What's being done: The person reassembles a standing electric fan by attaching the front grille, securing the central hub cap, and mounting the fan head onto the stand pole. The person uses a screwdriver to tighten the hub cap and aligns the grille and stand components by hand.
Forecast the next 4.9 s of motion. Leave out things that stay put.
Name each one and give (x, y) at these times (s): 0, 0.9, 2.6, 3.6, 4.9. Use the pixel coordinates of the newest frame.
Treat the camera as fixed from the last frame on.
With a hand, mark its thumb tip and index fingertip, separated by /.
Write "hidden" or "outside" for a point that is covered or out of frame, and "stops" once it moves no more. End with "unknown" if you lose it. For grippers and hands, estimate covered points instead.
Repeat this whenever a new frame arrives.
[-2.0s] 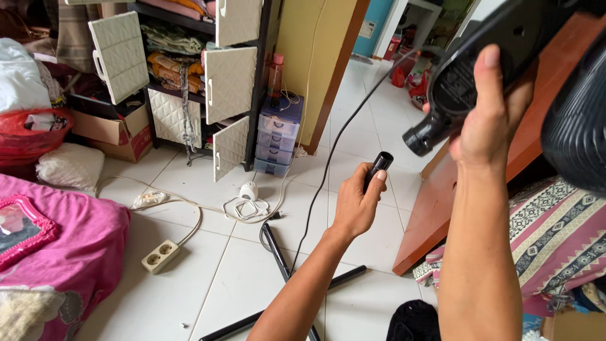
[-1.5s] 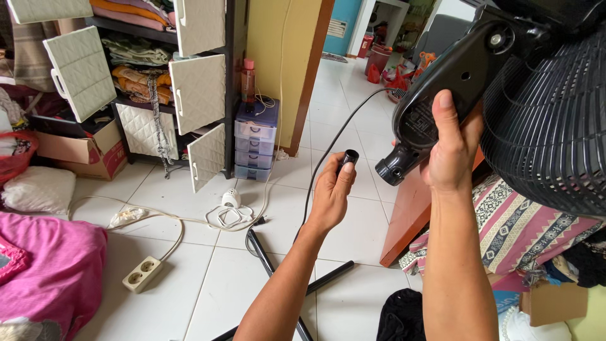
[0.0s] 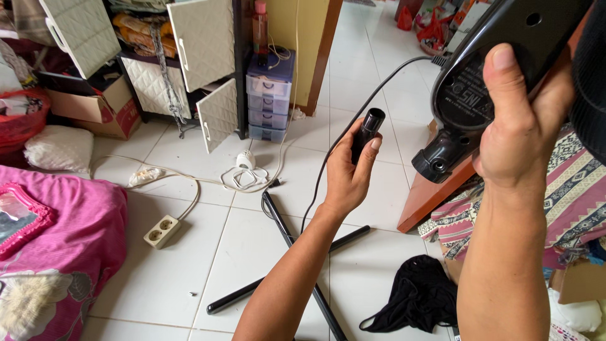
black fan head with grille: (535, 47) (452, 76) hidden (372, 46) (397, 14)
black fan stand pole with cross base: (367, 131) (356, 129) (328, 229) (335, 227) (322, 234)
left hand: (378, 141)/(370, 119) (344, 133)/(363, 120) (338, 136)/(360, 136) (339, 140)/(358, 131) (336, 129)/(347, 106)
right hand: (500, 55)/(507, 37) (473, 58)/(478, 63) unknown

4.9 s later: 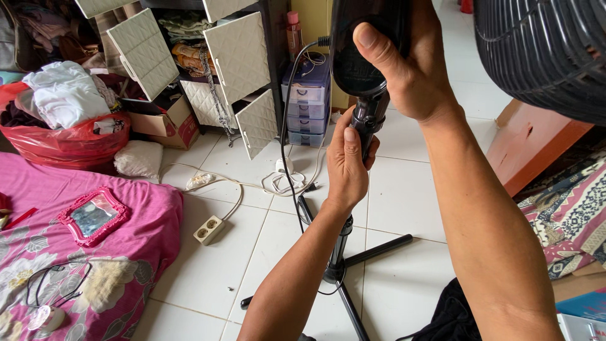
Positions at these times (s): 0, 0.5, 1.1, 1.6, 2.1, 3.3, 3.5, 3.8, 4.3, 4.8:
black fan head with grille: (379, 19) (380, 16) (350, 85) (520, 74) (524, 63) (520, 40) (521, 31) outside outside outside
left hand: (350, 128)/(365, 105) (348, 125)/(368, 114) (346, 131)/(370, 123) (345, 129)/(374, 117) (352, 134)/(378, 126) (356, 135)/(369, 109) (355, 133)/(371, 108) (359, 135)/(374, 110) (364, 138)/(374, 115) (362, 141)/(374, 121)
right hand: (362, 33)/(367, 8) (358, 37)/(364, 3) (356, 64)/(359, 83) (359, 63)/(364, 28) (361, 67)/(369, 24) (353, 33)/outside (351, 32)/outside (360, 37)/outside (365, 39)/outside (377, 99)/(415, 39)

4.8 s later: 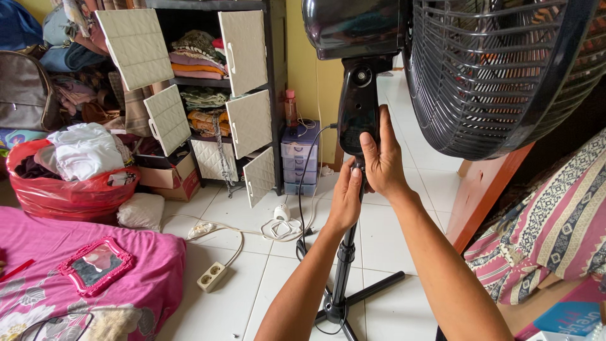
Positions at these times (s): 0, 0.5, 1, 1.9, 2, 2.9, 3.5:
black fan stand pole with cross base: (346, 253) (347, 254) (345, 257) (349, 241) stops
left hand: (355, 170)/(362, 158) (362, 175)/(365, 160) (363, 174)/(361, 159) (242, 307)/(244, 301) (237, 316)/(242, 301) (280, 293)/(280, 288) (301, 302)/(303, 302)
right hand: (363, 137)/(383, 104) (367, 145)/(376, 116) (365, 145)/(375, 117) outside outside outside outside

